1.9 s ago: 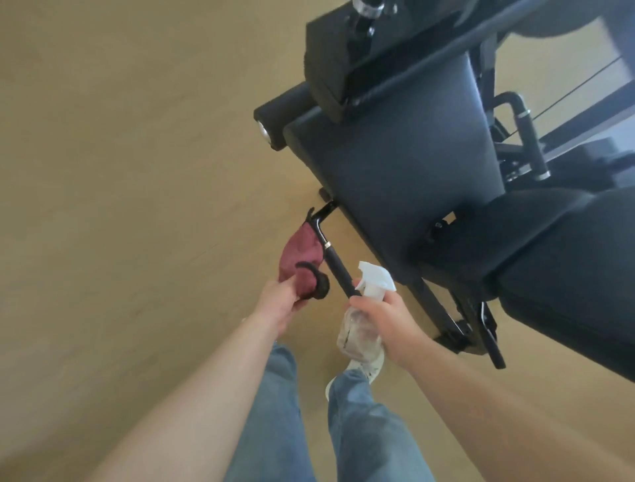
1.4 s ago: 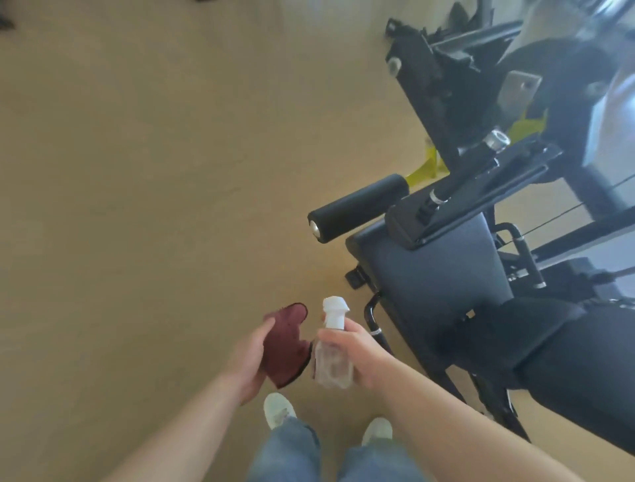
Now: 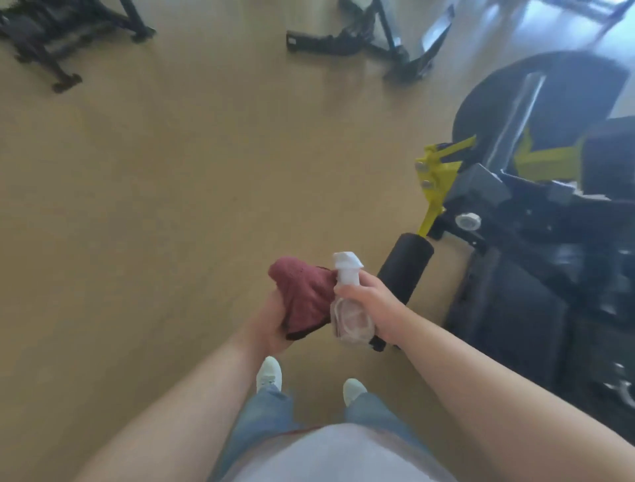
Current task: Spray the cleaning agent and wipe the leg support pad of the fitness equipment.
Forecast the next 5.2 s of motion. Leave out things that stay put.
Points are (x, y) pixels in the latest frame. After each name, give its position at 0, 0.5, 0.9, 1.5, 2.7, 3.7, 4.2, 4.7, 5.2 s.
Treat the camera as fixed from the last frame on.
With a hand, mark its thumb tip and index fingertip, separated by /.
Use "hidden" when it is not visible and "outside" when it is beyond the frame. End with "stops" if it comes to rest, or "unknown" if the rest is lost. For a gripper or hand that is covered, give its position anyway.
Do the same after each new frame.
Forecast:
maroon and black cleaning cloth: (305, 295) (338, 267) (363, 257) (372, 254) (393, 311) (401, 295) (433, 238) (398, 302) (421, 268)
clear spray bottle with white nozzle: (350, 303) (391, 301) (406, 281) (393, 314) (415, 318) (407, 321) stops
left hand: (301, 284)/(323, 285) (344, 285)/(340, 269) (362, 253)/(366, 250) (376, 247)/(375, 252) (399, 309)/(408, 309) (393, 301)/(396, 300) (433, 239)/(433, 237) (391, 307)/(394, 309) (420, 272)/(421, 272)
right hand: (333, 289)/(332, 285) (381, 283)/(384, 285) (402, 268)/(405, 267) (391, 299)/(390, 301) (411, 304)/(411, 306) (402, 310)/(402, 307) stops

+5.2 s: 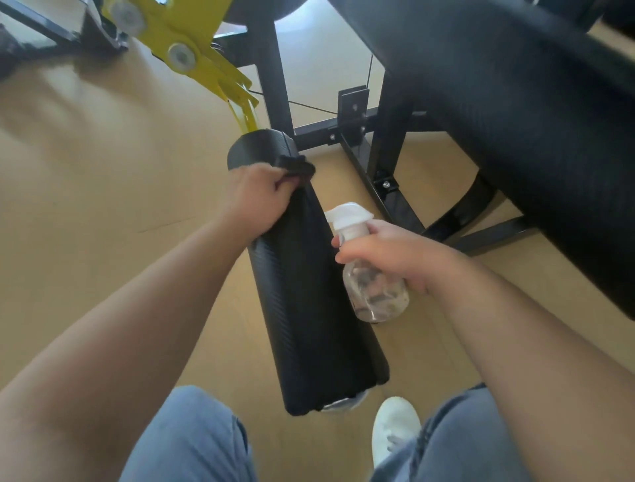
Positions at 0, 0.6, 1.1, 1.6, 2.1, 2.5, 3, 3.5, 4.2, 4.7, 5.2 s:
maroon and black cleaning cloth: (291, 169) (315, 241) (313, 239) (270, 125) (272, 125) (301, 195) (276, 180) (242, 204) (208, 233) (182, 156) (325, 359)
clear spray bottle with white nozzle: (368, 269) (375, 277) (378, 275) (366, 260) (364, 270) (370, 284) (380, 270) (369, 296) (338, 251) (436, 362) (402, 318)
left hand: (296, 173)/(298, 178) (308, 254)/(316, 252) (308, 247)/(315, 247) (273, 123)/(276, 123) (278, 122)/(276, 131) (301, 208)/(302, 209) (282, 175)/(287, 168) (242, 205)/(251, 209) (179, 192)/(200, 194) (174, 151)/(195, 154) (342, 353)/(354, 326)
right hand: (339, 257)/(336, 250) (345, 265)/(344, 263) (345, 265)/(339, 261) (335, 248)/(334, 246) (336, 256)/(332, 253) (340, 268)/(333, 262) (351, 259)/(346, 253) (336, 281)/(335, 275) (302, 216)/(308, 214) (373, 333)/(372, 323) (360, 293)/(376, 271)

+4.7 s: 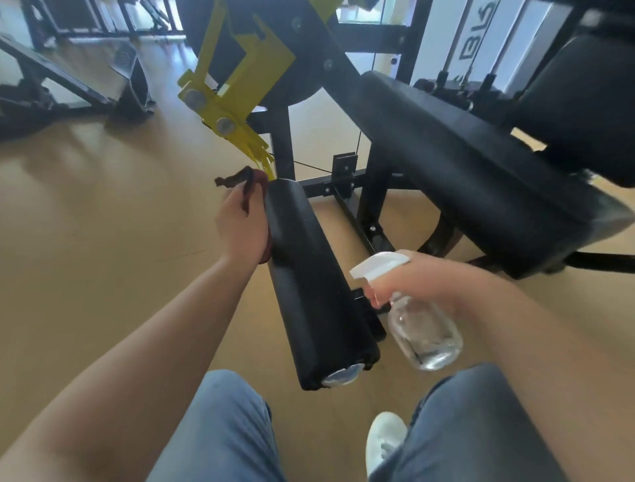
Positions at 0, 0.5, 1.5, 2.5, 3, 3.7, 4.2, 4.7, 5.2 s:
maroon and black cleaning cloth: (250, 189) (339, 331) (287, 206) (330, 305) (306, 242) (289, 230) (290, 231) (241, 219) (322, 266)
clear spray bottle with white nozzle: (415, 317) (392, 303) (374, 293) (382, 278) (373, 279) (367, 276) (359, 253) (365, 268) (408, 317)
left hand: (248, 185)/(256, 188) (352, 323)/(358, 310) (290, 185)/(290, 175) (342, 318)/(352, 305) (308, 225)/(318, 221) (292, 250)/(296, 228) (272, 243)/(285, 236) (216, 211)/(215, 205) (321, 271)/(333, 269)
right hand: (374, 302)/(373, 295) (363, 284)/(373, 273) (347, 278)/(337, 277) (358, 265)/(346, 263) (345, 266)/(337, 263) (341, 261)/(339, 260) (338, 236)/(334, 230) (341, 245)/(348, 239) (368, 293)/(372, 287)

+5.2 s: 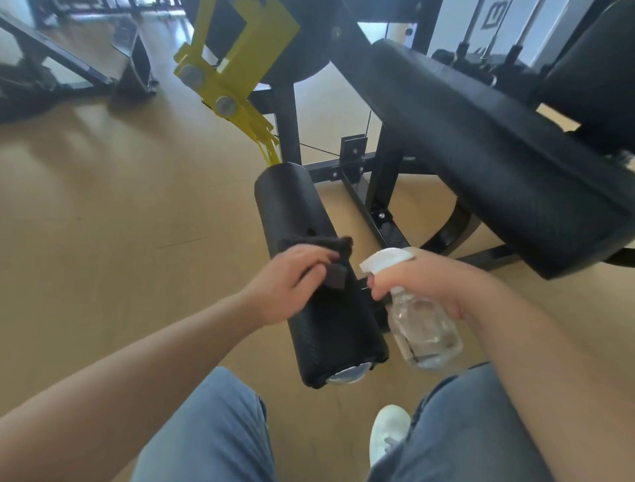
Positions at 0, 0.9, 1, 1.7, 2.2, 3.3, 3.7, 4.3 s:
maroon and black cleaning cloth: (323, 258) (293, 192) (295, 195) (307, 273) (290, 201) (278, 288) (239, 252) (299, 228)
clear spray bottle with white nozzle: (417, 315) (377, 280) (378, 279) (376, 274) (374, 270) (356, 274) (353, 247) (428, 320)
left hand: (323, 263)/(336, 262) (297, 173)/(288, 157) (307, 176)/(286, 155) (342, 276)/(305, 233) (299, 172)/(273, 155) (262, 253)/(262, 241) (202, 214)/(205, 206) (299, 226)/(314, 191)
right hand: (374, 289)/(378, 281) (345, 262)/(348, 260) (346, 259)/(348, 258) (347, 256)/(348, 249) (347, 253)/(352, 250) (330, 255)/(324, 243) (330, 217)/(340, 219) (379, 302)/(384, 295)

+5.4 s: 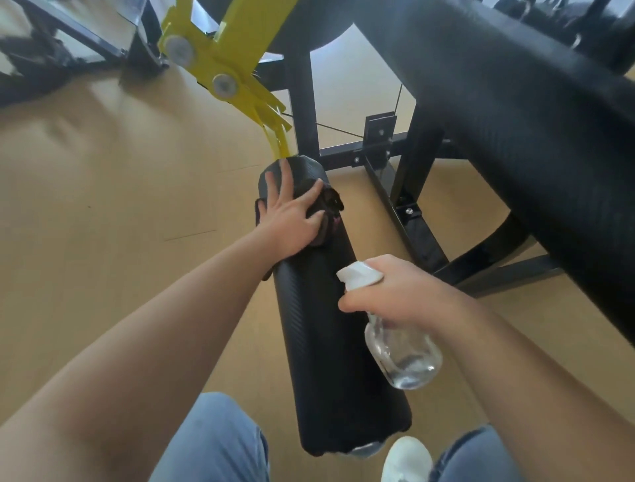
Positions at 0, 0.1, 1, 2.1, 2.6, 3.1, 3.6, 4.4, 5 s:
maroon and black cleaning cloth: (313, 214) (306, 203) (315, 307) (298, 189) (305, 332) (293, 297) (174, 300) (325, 332) (298, 190)
clear spray bottle with white nozzle: (394, 333) (394, 334) (393, 318) (389, 318) (380, 323) (362, 306) (357, 318) (405, 345) (371, 339)
left hand: (320, 211)/(318, 176) (304, 197)/(290, 162) (323, 318)/(333, 272) (292, 173)/(303, 162) (303, 354)/(321, 358) (293, 312)/(310, 308) (130, 255)/(148, 234) (347, 351)/(364, 339) (297, 182)/(309, 176)
right hand: (342, 302)/(356, 298) (344, 303)/(359, 299) (348, 296)/(353, 287) (337, 288)/(344, 280) (335, 295)/(333, 284) (327, 274)/(328, 264) (310, 279)/(316, 273) (351, 309)/(373, 293) (311, 301)/(335, 290)

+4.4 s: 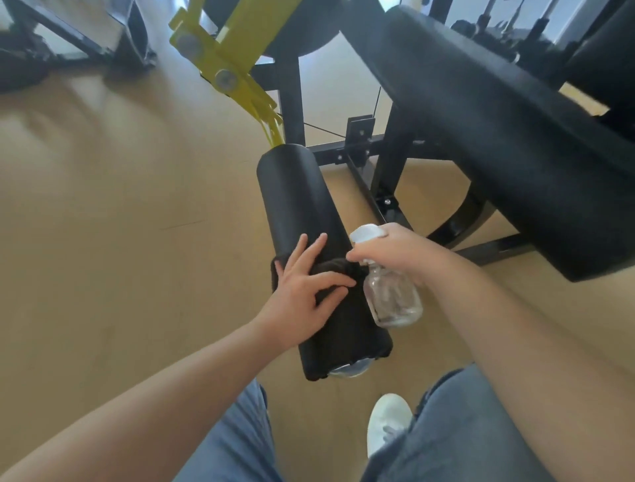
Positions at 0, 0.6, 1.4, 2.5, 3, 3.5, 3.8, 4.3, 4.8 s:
maroon and black cleaning cloth: (323, 274) (294, 170) (303, 244) (279, 153) (308, 181) (306, 194) (284, 149) (306, 174) (322, 305)
clear spray bottle with white nozzle: (387, 280) (361, 278) (375, 265) (373, 259) (374, 263) (374, 272) (373, 264) (383, 260) (399, 276)
left hand: (341, 289)/(355, 278) (294, 163)/(304, 158) (313, 262)/(324, 237) (285, 149)/(281, 133) (311, 182)/(328, 186) (310, 209)/(319, 186) (292, 147)/(291, 132) (309, 182)/(328, 186) (339, 337)/(364, 351)
right hand: (344, 253)/(361, 244) (312, 250)/(330, 244) (327, 246)/(337, 235) (335, 240)/(337, 230) (334, 243)/(335, 236) (338, 252)/(348, 244) (336, 249)/(344, 242) (350, 240)/(358, 237) (369, 254)/(374, 241)

